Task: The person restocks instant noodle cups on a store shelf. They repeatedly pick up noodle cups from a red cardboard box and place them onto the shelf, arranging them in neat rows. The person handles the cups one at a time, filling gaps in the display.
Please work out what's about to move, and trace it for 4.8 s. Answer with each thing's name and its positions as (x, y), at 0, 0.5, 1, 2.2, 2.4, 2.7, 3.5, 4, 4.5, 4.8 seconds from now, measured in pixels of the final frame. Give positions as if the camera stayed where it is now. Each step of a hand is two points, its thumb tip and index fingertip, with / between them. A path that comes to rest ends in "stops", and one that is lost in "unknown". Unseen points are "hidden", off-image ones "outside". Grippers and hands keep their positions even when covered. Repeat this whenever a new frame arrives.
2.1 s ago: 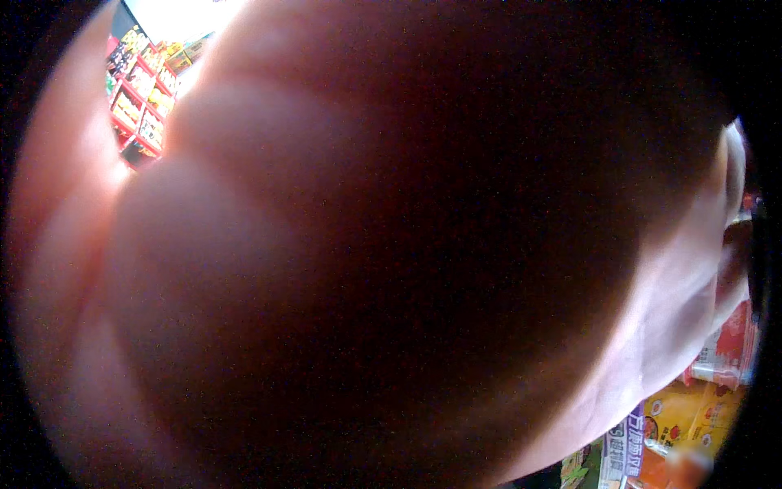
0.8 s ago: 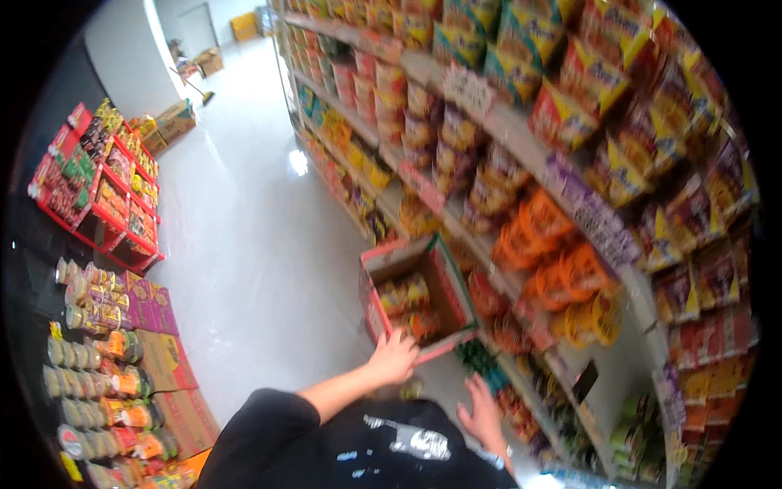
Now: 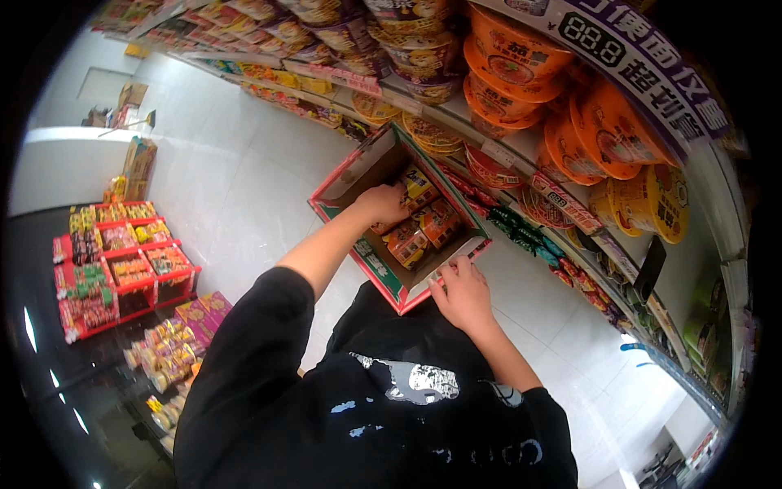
red cardboard box: (401, 218) (410, 211) (399, 207) (361, 201) (358, 188) (376, 199) (308, 198) (270, 194) (258, 181) (251, 177)
orange and yellow noodle cup: (387, 218) (410, 203) (431, 190) (408, 232) (416, 239) (409, 236) hidden hidden hidden hidden
left hand: (405, 214)/(398, 193) (428, 204)/(418, 166) (434, 216)/(421, 169) (412, 237)/(423, 196) (415, 247)/(432, 210) (400, 244)/(426, 202) unknown
right hand: (434, 282)/(443, 272) (442, 283)/(444, 269) (440, 274)/(445, 260) (431, 238)/(451, 208) (460, 229)/(485, 199) (482, 232)/(496, 232) (447, 227)/(481, 215) (385, 234)/(403, 230) (390, 232)/(405, 231) (393, 234)/(405, 235)

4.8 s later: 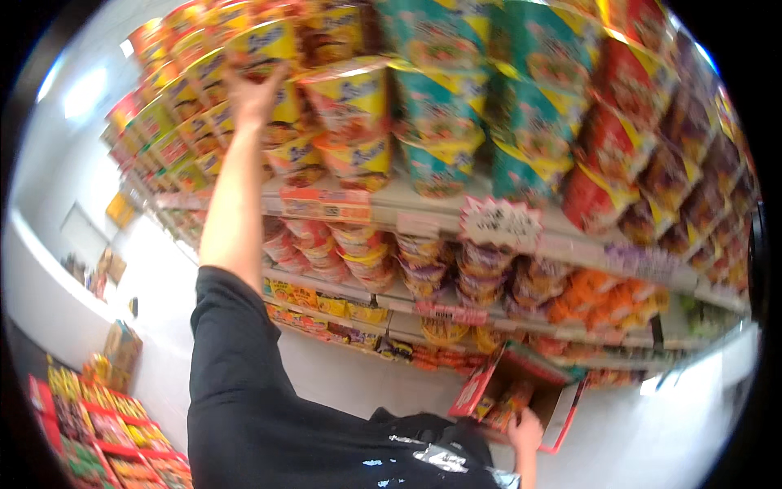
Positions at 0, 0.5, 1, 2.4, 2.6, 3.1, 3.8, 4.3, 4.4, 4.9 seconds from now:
red cardboard box: (518, 397) (538, 389) (538, 389) (536, 381) (538, 384) (525, 403) (497, 395) stops
orange and yellow noodle cup: (484, 407) (484, 407) (484, 407) (476, 407) (497, 400) (565, 346) (313, 26) (328, 36) stops
left hand: (287, 64)/(226, 64) (339, 210)/(335, 191) (581, 460)/(590, 454) (463, 400)/(460, 383) (465, 401)/(462, 384) (480, 403)/(468, 383) (375, 386)/(366, 373) (366, 401)/(363, 389) stops
right hand: (514, 415)/(520, 411) (504, 415)/(509, 414) (504, 426)/(504, 423) (482, 397)/(485, 389) (511, 393)/(510, 382) (597, 380)/(598, 338) outside (336, 8)/outside (335, 8)/outside (336, 8)/outside

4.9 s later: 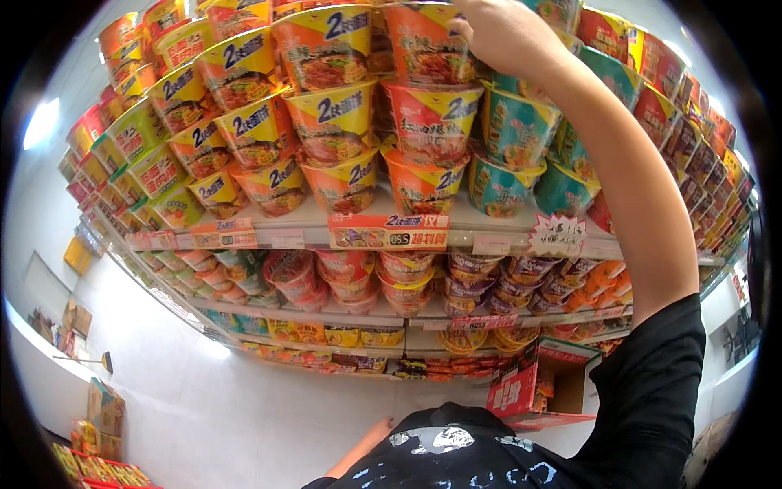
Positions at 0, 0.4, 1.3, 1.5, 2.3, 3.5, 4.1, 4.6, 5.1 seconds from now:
red cardboard box: (544, 381) (544, 381) (563, 375) (561, 373) (568, 370) (567, 378) (556, 366) (568, 354) (572, 351)
orange and yellow noodle cup: hidden hidden (527, 386) (528, 385) (546, 374) (574, 392) (570, 380) (571, 352) (555, 336)
left hand: (400, 427)/(390, 417) (391, 429)/(389, 420) (515, 378)/(516, 353) (515, 377)/(516, 352) (520, 368)/(518, 344) (535, 392)/(541, 364) (521, 376)/(520, 352) (532, 359)/(526, 334) (544, 371)/(537, 357)
right hand: (460, 17)/outside (576, 311)/(577, 305) (518, 387)/(534, 381) (516, 387)/(537, 383) (543, 380)/(541, 369) (582, 397)/(581, 388) (577, 384)/(578, 374) (583, 359)/(576, 348) (577, 365)/(569, 330)

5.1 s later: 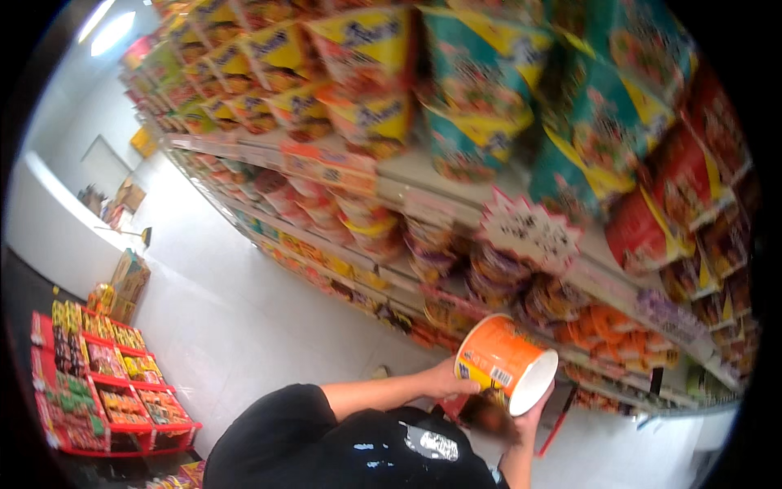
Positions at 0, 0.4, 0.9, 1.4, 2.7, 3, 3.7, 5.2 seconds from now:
red cardboard box: (519, 410) (519, 410) (519, 410) (519, 410) (505, 389) (517, 400) (507, 399) (511, 395)
orange and yellow noodle cup: (505, 364) (458, 350) (373, 280) outside hidden hidden hidden hidden
orange and yellow noodle cup: (493, 413) (493, 413) (493, 413) (493, 413) (493, 413) (493, 413) (470, 417) (492, 347)
left hand: (474, 395)/(487, 374) (423, 383)/(443, 309) (328, 338)/(314, 240) unknown
right hand: (509, 413)/(537, 365) (493, 379)/(488, 336) (387, 356)/(428, 294) (464, 392)/(491, 383) (442, 401)/(469, 387) (487, 411)/(505, 405) (471, 407)/(476, 403) (459, 406)/(518, 381)

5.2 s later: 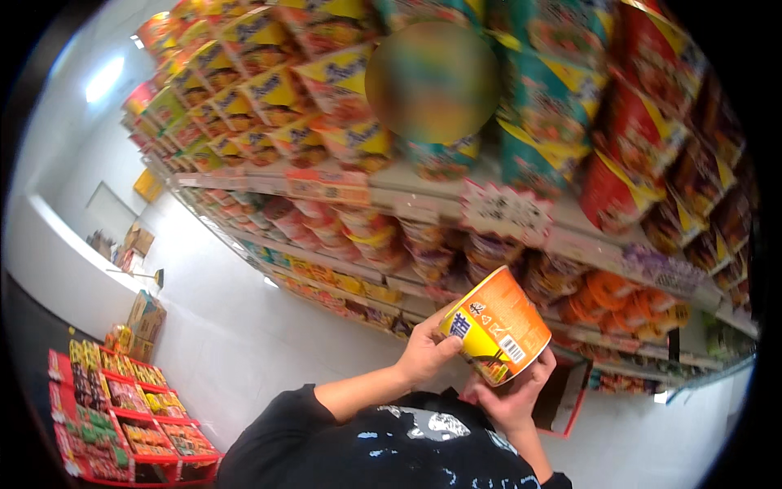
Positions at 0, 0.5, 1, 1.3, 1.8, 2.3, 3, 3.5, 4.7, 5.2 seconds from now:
red cardboard box: (547, 391) (547, 391) (547, 391) (547, 391) (547, 391) (547, 391) (527, 387) stops
orange and yellow noodle cup: (496, 326) (234, 163) (187, 16) outside outside outside hidden hidden hidden hidden
left hand: (459, 342)/(465, 302) (194, 231)/(198, 175) (155, 20)/outside outside outside outside (472, 376)/(475, 346) (476, 375)/(487, 341) (476, 387)/(482, 351) (467, 382)/(476, 347)

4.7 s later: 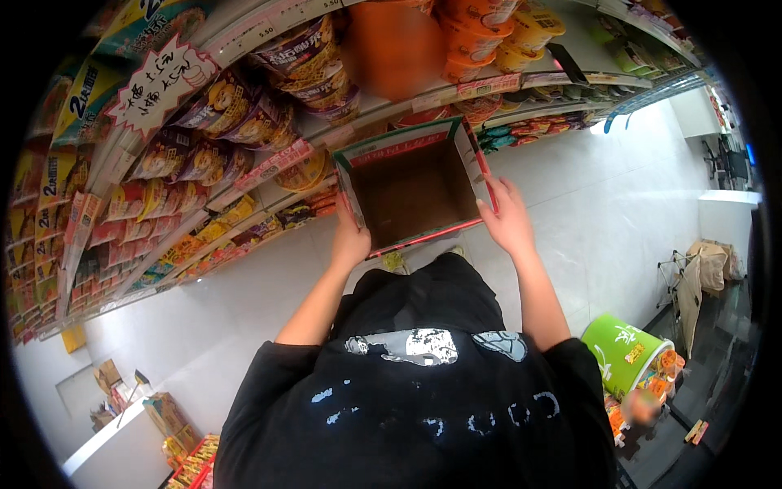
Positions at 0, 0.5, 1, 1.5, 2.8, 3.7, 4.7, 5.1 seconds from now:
red cardboard box: (413, 186) (413, 187) (446, 179) (453, 164) (450, 157) (449, 160) (449, 160) (463, 158)
left hand: (360, 226)/(337, 190) (347, 228)/(327, 191) (382, 220)/(362, 183) (399, 199)/(377, 172) (403, 197)/(378, 166) outside unknown
right hand: (484, 203)/(491, 176) (471, 209)/(475, 178) (499, 197)/(502, 167) (509, 175)/(510, 145) (505, 179)/(510, 147) (503, 177)/(506, 141) (503, 176)/(502, 143) (519, 165)/(526, 125)

